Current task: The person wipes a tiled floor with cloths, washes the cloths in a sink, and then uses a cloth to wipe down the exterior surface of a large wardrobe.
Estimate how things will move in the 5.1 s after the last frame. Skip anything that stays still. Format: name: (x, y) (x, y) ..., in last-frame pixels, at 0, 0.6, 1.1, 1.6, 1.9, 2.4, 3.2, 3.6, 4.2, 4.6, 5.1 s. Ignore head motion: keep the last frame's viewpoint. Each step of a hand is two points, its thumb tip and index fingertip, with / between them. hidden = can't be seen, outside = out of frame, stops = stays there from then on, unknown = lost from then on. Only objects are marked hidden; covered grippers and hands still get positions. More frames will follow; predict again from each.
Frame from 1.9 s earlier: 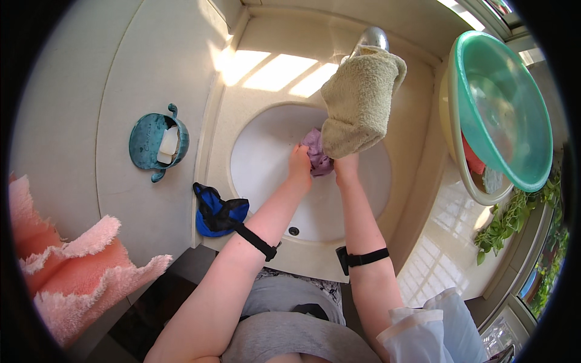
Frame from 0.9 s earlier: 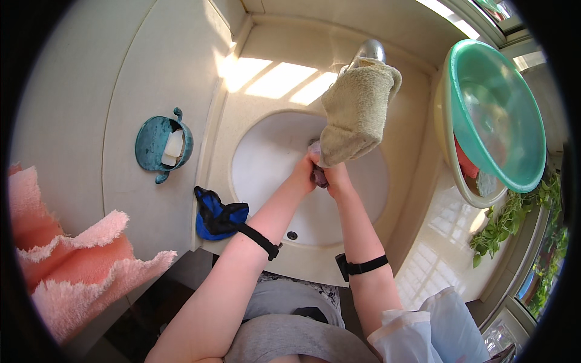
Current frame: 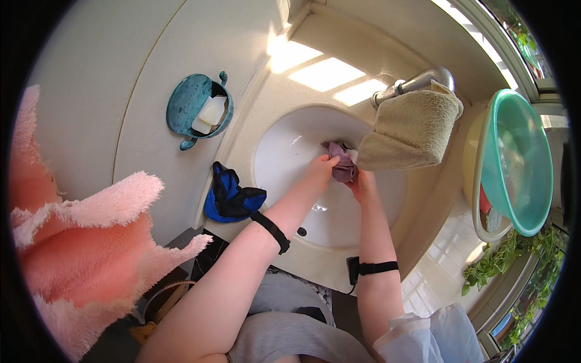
purple cloth: (342, 163) (345, 154) (345, 167) (333, 155) (341, 151) (339, 160) (334, 157) (342, 156) (341, 153) (343, 158) (350, 157)
left hand: (337, 155)/(339, 157) (323, 152)/(323, 153) (338, 158)/(340, 158) (311, 144)/(318, 142) (331, 140)/(334, 138) (338, 143)/(343, 145) (331, 149)/(340, 150) (340, 146)/(349, 152) (320, 133)/(314, 124) (342, 154)/(343, 155) (351, 186)/(351, 176)
right hand: (354, 157)/(348, 155) (361, 151)/(358, 148) (349, 154)/(351, 154) (361, 160)/(365, 152) (349, 158)/(348, 150) (341, 160)/(343, 156) (341, 147)/(338, 146) (338, 155)/(337, 157) (356, 156)/(358, 155) (357, 156)/(355, 151) (340, 158)/(342, 159)

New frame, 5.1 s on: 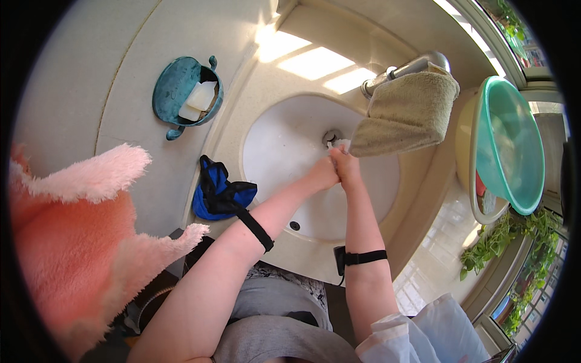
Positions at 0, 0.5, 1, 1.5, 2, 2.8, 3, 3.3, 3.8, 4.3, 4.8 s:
purple cloth: (340, 147) (328, 173) (324, 169) (330, 150) (337, 152) (336, 150) (336, 156) (339, 155) (328, 173) (319, 168) (334, 177)
left hand: (342, 177)/(342, 167) (324, 175)/(319, 172) (315, 166)/(319, 163) (317, 142)/(321, 140) (328, 140)/(337, 143) (332, 141)/(334, 142) (343, 160)/(345, 155) (335, 177)/(339, 170) (329, 182)/(329, 167) (298, 170)/(300, 160) (321, 186)/(325, 176)
right hand: (330, 149)/(332, 150) (333, 140)/(333, 137) (345, 142)/(343, 141) (342, 143)/(343, 142) (349, 143)/(345, 144) (347, 145)/(342, 144) (342, 146)/(337, 146) (328, 152)/(329, 155) (336, 165)/(332, 162) (348, 181)/(346, 173) (374, 173)/(372, 162)

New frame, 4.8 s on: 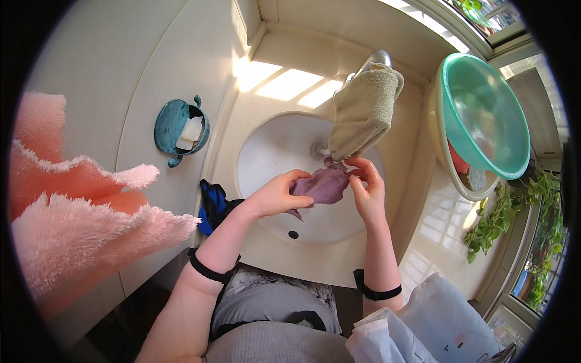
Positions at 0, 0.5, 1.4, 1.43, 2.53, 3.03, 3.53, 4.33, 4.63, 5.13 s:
purple cloth: (321, 185) (309, 144) (397, 85) (401, 88) (376, 116) (369, 103) stops
beige terry cloth: (366, 111) (362, 110) (333, 199) (332, 196) (323, 172) (329, 166) (327, 163) (318, 160) (334, 162) (327, 190)
left hand: (307, 193)/(310, 184) (296, 146)/(301, 101) (399, 111)/(410, 90) (394, 114)/(404, 99) (397, 57)/(395, 45) (320, 156)/(328, 160) (315, 156)/(321, 155) (312, 158)/(315, 157) (324, 173)/(325, 169) (320, 165)/(329, 169)
right hand: (354, 175)/(351, 165) (396, 93)/(397, 80) (341, 205)/(343, 197) (340, 203)/(342, 196) (337, 167)/(337, 164) (331, 169)/(327, 162) (331, 160)/(331, 154) (337, 158)/(347, 150) (334, 161)/(337, 153) (326, 165)/(329, 168)

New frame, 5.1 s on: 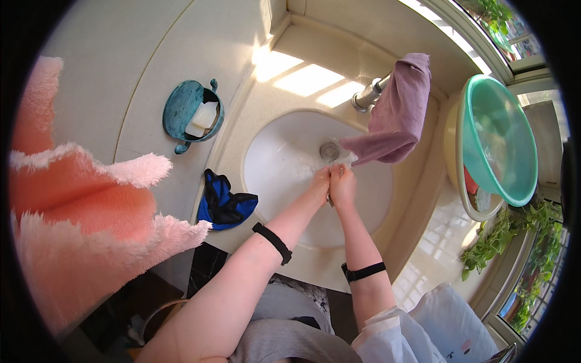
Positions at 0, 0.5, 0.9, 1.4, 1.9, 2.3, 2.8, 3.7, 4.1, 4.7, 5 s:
beige terry cloth: (330, 191) (327, 167) (320, 192) (317, 193) (316, 193) (318, 203) (325, 181) (334, 167) (335, 175) (332, 165) (330, 160)
left hand: (325, 165)/(334, 169) (317, 167)/(317, 150) (303, 160)/(285, 142) (314, 163)/(309, 139) (315, 172)/(317, 149) (333, 170)/(323, 157) (312, 167)/(300, 159) (328, 150)/(337, 154) (329, 156)/(335, 159) (327, 163)/(333, 163) (326, 164)/(330, 159)
right hand: (334, 166)/(335, 169) (338, 159)/(337, 160) (324, 198)/(331, 202) (320, 206)/(324, 210) (320, 207)/(327, 212) (321, 205)/(323, 209) (329, 182)/(326, 184) (337, 158)/(341, 152) (339, 160)/(342, 160) (335, 166)/(338, 151) (333, 172)/(336, 160)

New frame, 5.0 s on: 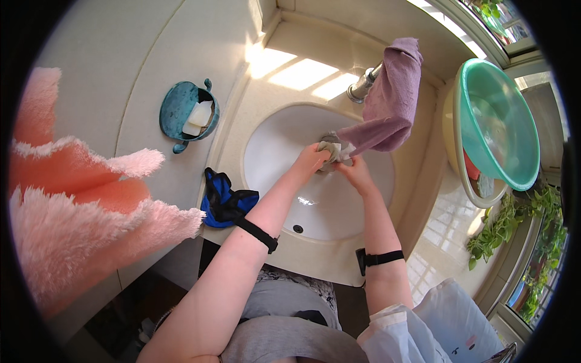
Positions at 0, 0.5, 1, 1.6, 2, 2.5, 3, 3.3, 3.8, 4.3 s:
beige terry cloth: (331, 153) (326, 150) (337, 159) (341, 166) (337, 154) (339, 165) (330, 153) (329, 150) (334, 162) (337, 167)
left hand: (327, 157)/(331, 152) (323, 164)/(312, 152) (334, 153)/(338, 154) (343, 167)/(347, 164) (349, 180)/(347, 167) (335, 160)/(336, 156) (317, 140)/(313, 136) (311, 132)/(305, 123) (333, 161)/(336, 155) (331, 152)/(328, 151)
right hand: (334, 165)/(337, 153) (334, 161)/(335, 152) (340, 166)/(339, 160) (341, 155)/(339, 148) (336, 157)/(339, 151) (347, 172)/(348, 156) (359, 153)/(357, 152) (355, 157)/(358, 152) (348, 168)/(347, 156) (347, 162)/(342, 155)

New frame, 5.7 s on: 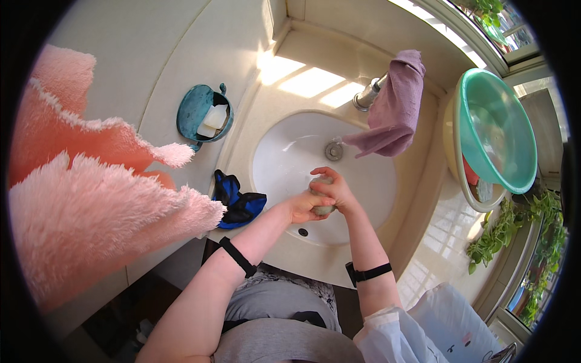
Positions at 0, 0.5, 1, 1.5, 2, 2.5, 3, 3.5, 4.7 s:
purple cloth: (395, 107) (395, 107) (395, 107) (395, 107) (395, 107) (392, 106) (344, 170) (341, 203) hidden
beige terry cloth: (322, 196) (321, 206) (327, 202) (309, 200) (290, 197) (273, 194) (313, 159) stops
left hand: (333, 200)/(334, 192) (330, 210)/(331, 201) (332, 212)/(339, 204) (329, 203)/(325, 202) (327, 198)/(322, 192) (265, 209)/(258, 190) (320, 186)/(331, 199) (334, 204)/(340, 202) (339, 216)/(336, 215)
right hand: (313, 185)/(313, 176) (311, 184)/(316, 186) (325, 203)/(319, 185) (316, 190)/(319, 188) (324, 183)/(327, 182) (389, 144)/(394, 143) (334, 214)/(336, 209) (348, 194)/(346, 193) (336, 186)/(332, 179)

